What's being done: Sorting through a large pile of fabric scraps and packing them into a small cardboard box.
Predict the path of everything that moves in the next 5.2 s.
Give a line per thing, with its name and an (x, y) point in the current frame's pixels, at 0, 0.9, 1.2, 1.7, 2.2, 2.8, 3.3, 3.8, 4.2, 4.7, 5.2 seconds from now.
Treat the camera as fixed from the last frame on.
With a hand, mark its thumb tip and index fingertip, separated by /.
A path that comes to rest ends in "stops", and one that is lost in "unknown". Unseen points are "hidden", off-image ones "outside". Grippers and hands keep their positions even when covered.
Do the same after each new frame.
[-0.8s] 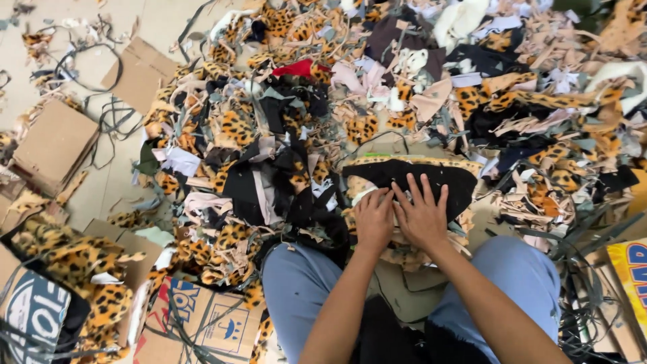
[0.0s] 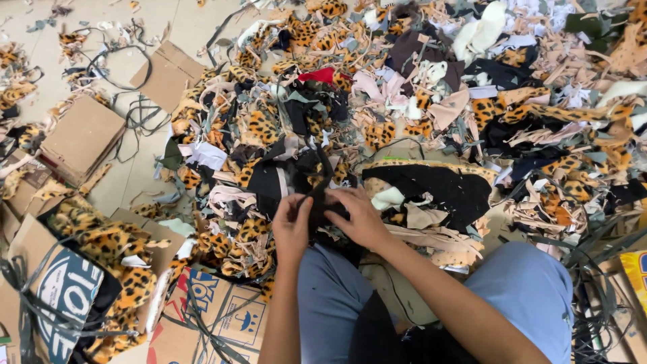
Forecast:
black fabric scrap: (319, 199) (358, 226) (390, 253) (426, 229) (427, 229) (430, 239) (431, 239) (429, 238) (418, 237) (395, 237) (395, 237)
left hand: (310, 200)/(309, 201) (336, 204)/(327, 208) (354, 235)/(351, 230) (386, 214)/(383, 219) (384, 218)/(380, 222) (385, 229)/(379, 227) (384, 228)/(377, 226) (421, 212)/(414, 188) (417, 213)/(408, 190) (354, 192)/(353, 182) (257, 188)/(252, 191)
right hand: (328, 213)/(325, 191) (390, 212)/(388, 225) (424, 241)/(423, 245) (456, 222)/(459, 223) (461, 244)/(467, 245) (468, 249)/(473, 251) (472, 251)/(478, 247) (429, 208)/(436, 185) (422, 207)/(426, 186) (414, 206)/(422, 184) (301, 216)/(295, 200)

